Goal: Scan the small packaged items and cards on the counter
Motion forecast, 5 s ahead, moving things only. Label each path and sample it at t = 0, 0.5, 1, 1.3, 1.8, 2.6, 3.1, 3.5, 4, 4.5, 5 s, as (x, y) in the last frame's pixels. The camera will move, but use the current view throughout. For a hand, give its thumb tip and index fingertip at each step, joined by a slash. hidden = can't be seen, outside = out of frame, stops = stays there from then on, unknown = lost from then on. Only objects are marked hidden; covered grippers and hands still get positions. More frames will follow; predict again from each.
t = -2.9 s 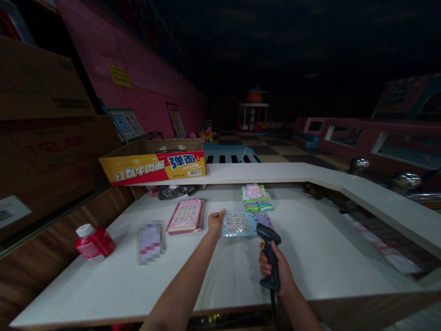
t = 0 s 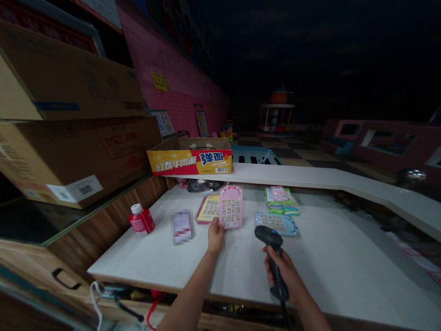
black barcode scanner: (274, 256) (267, 257) (280, 257) (291, 257) (292, 256) (292, 256) (293, 258) (293, 259) (292, 257) (264, 258) (267, 260)
pink sticker packet: (231, 207) (231, 208) (231, 208) (237, 208) (262, 219) (276, 222) stops
yellow sticker packet: (209, 209) (209, 209) (209, 209) (209, 209) (209, 209) (209, 209) (214, 208) (211, 209) (227, 205) (229, 207) (229, 209)
left hand: (225, 222)/(224, 220) (223, 224)/(225, 221) (226, 222)/(225, 220) (228, 219)/(227, 217) (247, 205)/(244, 210) (265, 232)/(264, 222) (216, 213)/(207, 210) (209, 217)/(199, 213) (223, 217)/(221, 217) (222, 222)/(221, 225) (222, 223)/(220, 226)
right hand: (268, 246)/(266, 251) (259, 249)/(260, 256) (276, 247)/(270, 253) (291, 248)/(281, 252) (292, 248)/(282, 251) (294, 246)/(283, 251) (292, 251)/(285, 256) (292, 251)/(283, 254) (291, 249)/(283, 254) (258, 252)/(257, 256) (258, 253)/(259, 259)

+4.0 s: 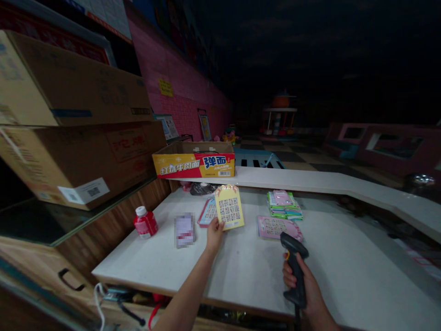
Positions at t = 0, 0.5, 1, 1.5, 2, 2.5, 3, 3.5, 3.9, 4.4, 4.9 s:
black barcode scanner: (296, 263) (267, 263) (270, 264) (292, 263) (297, 262) (296, 262) (297, 261) (298, 264) (297, 264) (298, 265) (286, 264)
yellow sticker packet: (229, 208) (231, 211) (231, 212) (231, 211) (253, 218) (274, 225) (277, 224) stops
blue sticker packet: (209, 211) (209, 211) (209, 211) (209, 211) (209, 211) (209, 211) (209, 211) (209, 211) (215, 211) (220, 212) (229, 209)
left hand: (226, 220)/(224, 220) (225, 225)/(223, 228) (224, 226)/(223, 229) (227, 224)/(224, 226) (239, 211)/(238, 212) (255, 212)/(253, 214) (267, 236)/(265, 226) (223, 217)/(220, 211) (214, 221)/(202, 217) (217, 217)/(214, 217) (224, 224)/(222, 224)
right hand: (294, 254)/(286, 259) (260, 256)/(260, 261) (261, 257)/(262, 264) (290, 253)/(282, 259) (298, 253)/(288, 258) (297, 252)/(287, 256) (298, 253)/(288, 257) (297, 256)/(290, 262) (297, 257)/(289, 261) (297, 257)/(291, 262) (280, 254)/(276, 259)

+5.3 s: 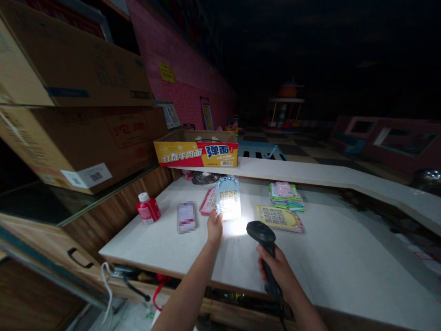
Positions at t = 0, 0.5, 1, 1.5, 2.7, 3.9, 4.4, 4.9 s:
black barcode scanner: (267, 251) (267, 250) (292, 254) (296, 253) (298, 254) (299, 255) (299, 256) (285, 253)
blue sticker packet: (229, 199) (229, 199) (231, 199) (258, 212) (278, 218) stops
pink sticker packet: (209, 201) (209, 201) (209, 201) (209, 201) (209, 201) (218, 200) (232, 196) hidden
left hand: (223, 214)/(223, 213) (224, 213)/(223, 212) (226, 212)/(225, 209) (240, 197)/(241, 201) (249, 214)/(248, 209) (217, 209)/(205, 202) (228, 203)/(226, 201) unknown
right hand: (257, 245)/(259, 253) (257, 244)/(259, 251) (292, 245)/(282, 250) (299, 244)/(287, 248) (299, 246)/(288, 250) (298, 249)/(293, 255) (299, 249)/(292, 254) (280, 244)/(276, 249)

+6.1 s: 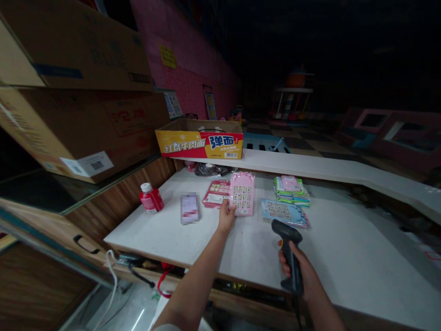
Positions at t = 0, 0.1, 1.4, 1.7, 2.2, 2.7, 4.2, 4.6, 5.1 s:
black barcode scanner: (289, 250) (294, 250) (296, 247) (297, 247) (298, 248) (298, 249) (299, 250) (282, 244) (273, 242)
pink sticker packet: (242, 195) (242, 195) (279, 207) (284, 208) stops
red sticker packet: (218, 193) (218, 193) (218, 193) (218, 193) (218, 193) (218, 193) (232, 199) (236, 192) (237, 192)
left hand: (237, 204)/(234, 203) (238, 204)/(234, 203) (262, 204)/(258, 202) (267, 216)/(266, 207) (247, 204)/(245, 198) (219, 199)/(208, 195) (227, 204)/(225, 205) (228, 202)/(229, 201) (228, 205)/(228, 202)
right hand: (288, 242)/(280, 246) (294, 243)/(286, 248) (298, 240)/(287, 242) (298, 239)/(287, 240) (299, 241)/(290, 243) (299, 242)/(291, 246) (299, 243)/(293, 247) (277, 237)/(273, 238) (263, 234)/(267, 243)

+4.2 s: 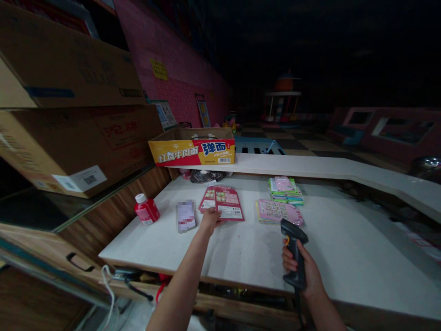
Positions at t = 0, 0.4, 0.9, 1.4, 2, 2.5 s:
black barcode scanner: (294, 248) (277, 244) (268, 243) (271, 239) (279, 241) (282, 238)
red sticker packet: (228, 203) (231, 196) (231, 197) (245, 196) (268, 194) (287, 209)
right hand: (294, 241)/(288, 246) (272, 237)/(269, 239) (258, 236)/(263, 244) (263, 233)/(263, 235) (278, 237)/(269, 239) (281, 232)/(272, 235)

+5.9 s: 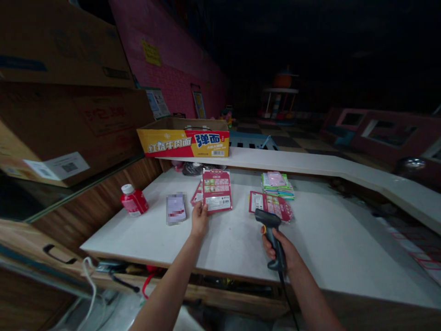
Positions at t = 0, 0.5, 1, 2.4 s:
black barcode scanner: (272, 234) (272, 233) (273, 231) (280, 225)
red sticker packet: (216, 191) (248, 195) (256, 200) (271, 204)
left hand: (209, 204)/(209, 202) (228, 183)/(231, 192) (239, 181)/(240, 192) (260, 223)/(260, 210)
right hand: (271, 229)/(262, 232) (272, 226)/(263, 230) (274, 224)/(264, 228) (282, 219)/(278, 229)

